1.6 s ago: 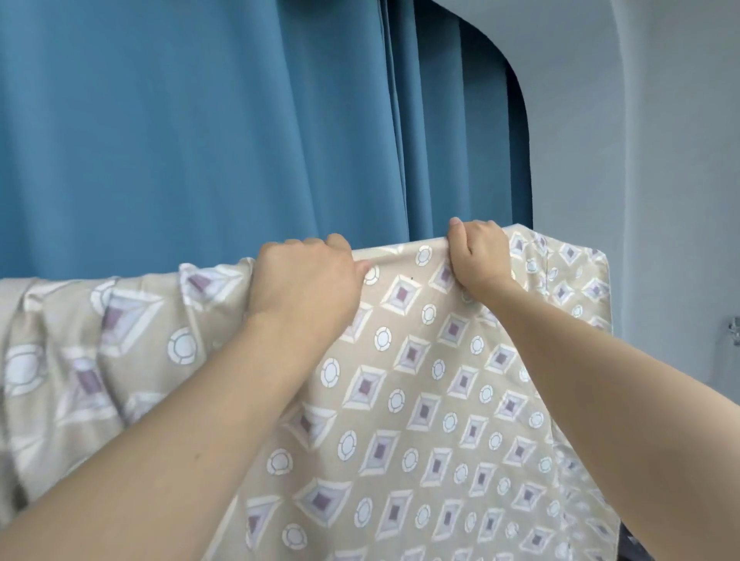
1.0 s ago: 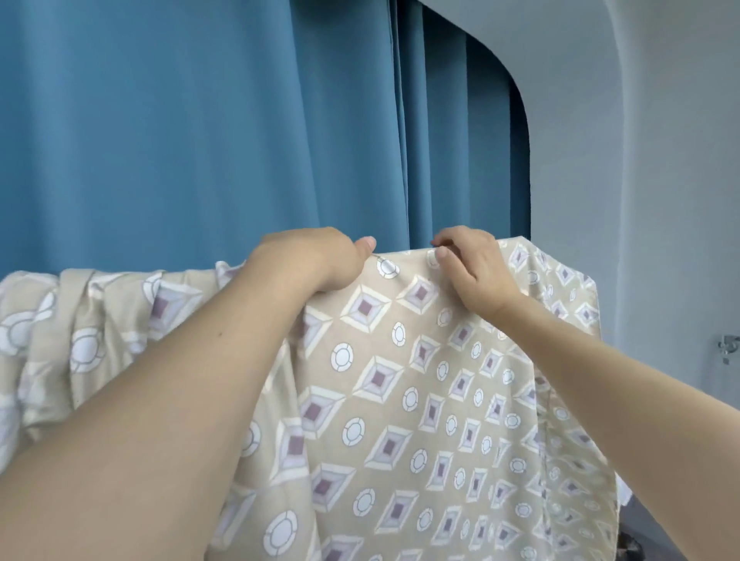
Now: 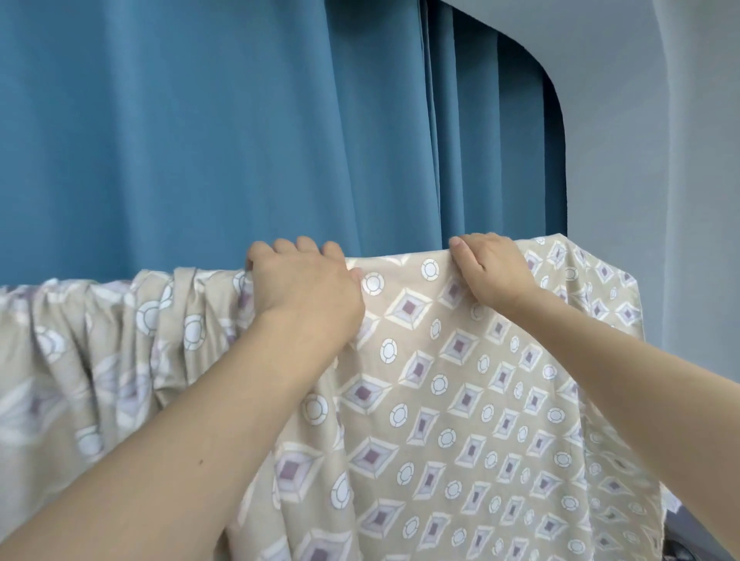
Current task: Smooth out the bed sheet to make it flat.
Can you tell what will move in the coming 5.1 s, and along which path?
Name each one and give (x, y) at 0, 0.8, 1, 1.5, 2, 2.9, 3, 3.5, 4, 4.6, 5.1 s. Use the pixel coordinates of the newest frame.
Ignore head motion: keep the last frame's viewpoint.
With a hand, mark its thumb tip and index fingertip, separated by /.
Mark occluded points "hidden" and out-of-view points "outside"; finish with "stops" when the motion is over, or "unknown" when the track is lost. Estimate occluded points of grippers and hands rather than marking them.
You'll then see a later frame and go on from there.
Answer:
beige diamond-patterned bed sheet: (382, 411) (282, 423) (249, 432) (155, 462) (145, 471) outside outside outside outside outside outside
left hand: (352, 263)/(320, 260) (291, 250)/(264, 276) (212, 260)/(185, 274) (56, 256)/(25, 311) (70, 272)/(35, 325) outside outside outside outside unknown
right hand: (457, 236)/(472, 265) (322, 235)/(359, 272) (339, 236)/(370, 272) (260, 242)/(307, 283) (265, 245)/(311, 284) (124, 253)/(194, 299) (119, 254)/(197, 299) (102, 246)/(172, 288) outside outside outside/(71, 316)

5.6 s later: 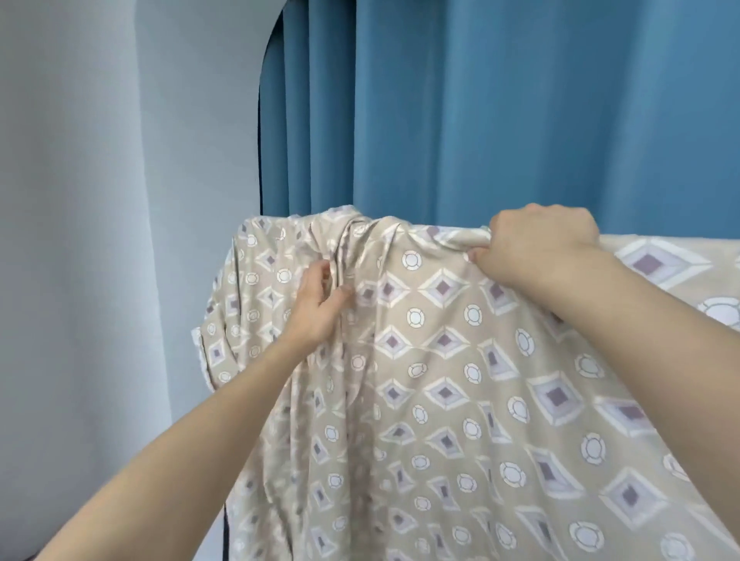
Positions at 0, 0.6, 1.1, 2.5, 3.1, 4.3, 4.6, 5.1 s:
beige diamond-patterned bed sheet: (445, 393) (383, 373) (348, 319) (254, 320) (243, 331) (213, 345) (219, 353) (165, 371)
left hand: (349, 284)/(343, 276) (292, 271)/(294, 290) (283, 175)/(291, 181) (173, 188)/(173, 193) (159, 291)/(160, 298) (156, 373)/(148, 341) (97, 360)/(105, 364) (18, 316)/(27, 292)
right hand: (484, 238)/(503, 239) (332, 235)/(355, 223) (359, 212)/(364, 233) (208, 229)/(222, 206) (222, 229)/(217, 219) (176, 238)/(188, 234) (177, 250)/(189, 256) (105, 286)/(124, 291)

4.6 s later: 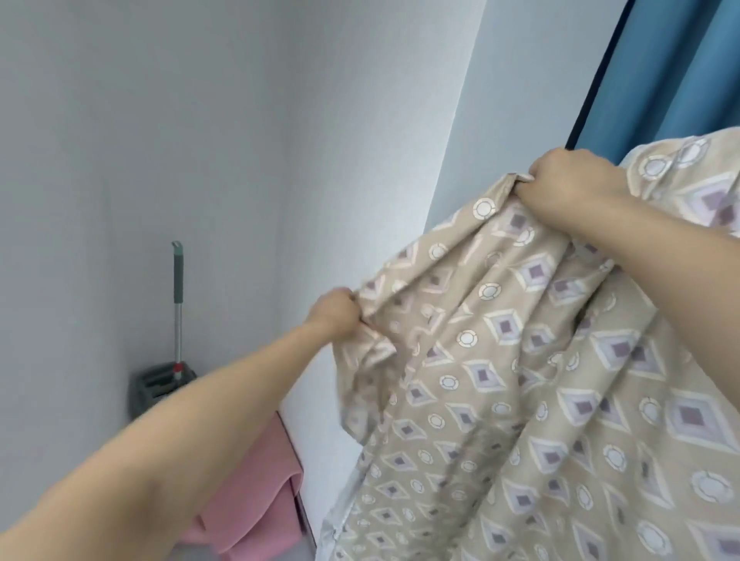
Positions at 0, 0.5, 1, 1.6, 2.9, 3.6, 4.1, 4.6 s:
beige diamond-patterned bed sheet: (538, 370) (466, 376) (453, 328) (461, 404) outside (729, 409) (714, 337) outside
left hand: (351, 306)/(355, 311) (297, 230)/(308, 199) (253, 92)/(261, 74) (266, 258)/(262, 246) (620, 274)/(574, 261) (529, 299)/(521, 310) (568, 64)/(572, 92) (702, 53)/(700, 67)
right hand: (526, 180)/(541, 196) (425, 220)/(442, 234) (536, 128)/(526, 123) (461, 211)/(466, 215) outside (679, 161)/outside outside outside

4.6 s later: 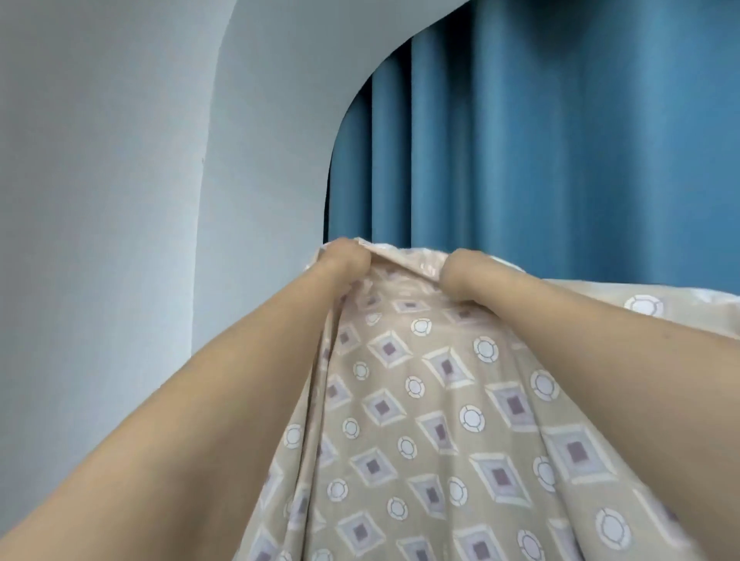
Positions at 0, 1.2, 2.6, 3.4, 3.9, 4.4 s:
beige diamond-patterned bed sheet: (451, 416) (458, 537) outside (672, 549) outside outside
left hand: (358, 260)/(364, 264) (244, 362)/(262, 355) (462, 292)/(465, 309) (457, 365)/(424, 342) (475, 335)/(488, 360) (527, 383)/(535, 402)
right hand: (447, 282)/(452, 278) (382, 344)/(429, 349) (721, 292)/(698, 301) (716, 268)/outside (623, 323)/(714, 314) (585, 338)/(616, 370)

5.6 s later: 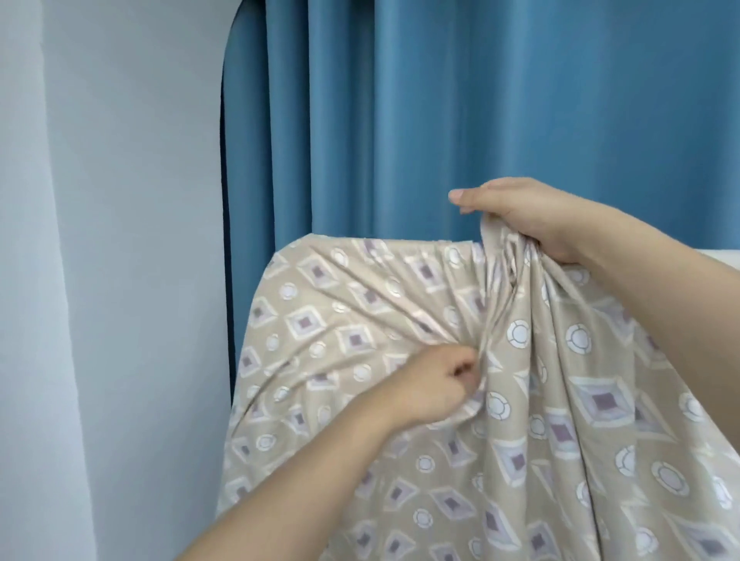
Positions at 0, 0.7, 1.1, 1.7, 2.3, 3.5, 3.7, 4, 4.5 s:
beige diamond-patterned bed sheet: (491, 399) (491, 398) (511, 365) (521, 389) (499, 377) (432, 376) (401, 373) (365, 377) (347, 422)
left hand: (475, 373)/(473, 386) (366, 224)/(343, 255) (385, 153)/(384, 176) (389, 223)/(394, 233) (418, 215)/(406, 234) (278, 235)/(292, 235) (280, 243)/(288, 237) (274, 259)/(271, 278) (267, 202)/(273, 225)
right hand: (445, 205)/(464, 225) (511, 228)/(534, 241) (547, 163)/(586, 197) (580, 204)/(603, 217) (623, 203)/(641, 220) (340, 240)/(366, 259) (327, 241)/(351, 255) (317, 222)/(344, 243) (348, 223)/(371, 251)

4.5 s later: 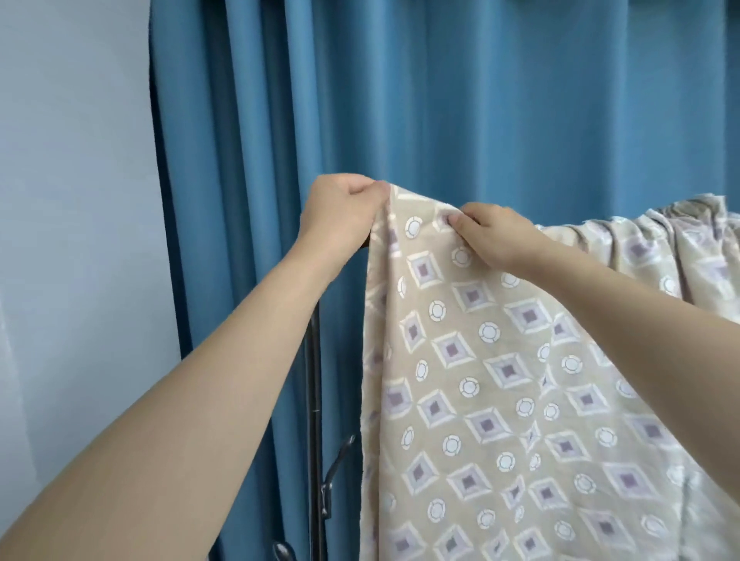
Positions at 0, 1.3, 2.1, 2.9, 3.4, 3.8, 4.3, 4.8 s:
beige diamond-patterned bed sheet: (532, 393) (525, 393) (587, 360) (675, 341) (694, 337) (682, 338) (693, 343) (724, 344)
left hand: (384, 190)/(374, 216) (355, 214)/(352, 236) (546, 207)/(519, 233) (693, 201)/(668, 220) (687, 213)/(673, 238) (705, 221)/(690, 239) (707, 225)/(674, 244) outside
right hand: (451, 212)/(467, 239) (438, 197)/(446, 229) (579, 200)/(597, 236) outside/(719, 222) outside outside outside outside

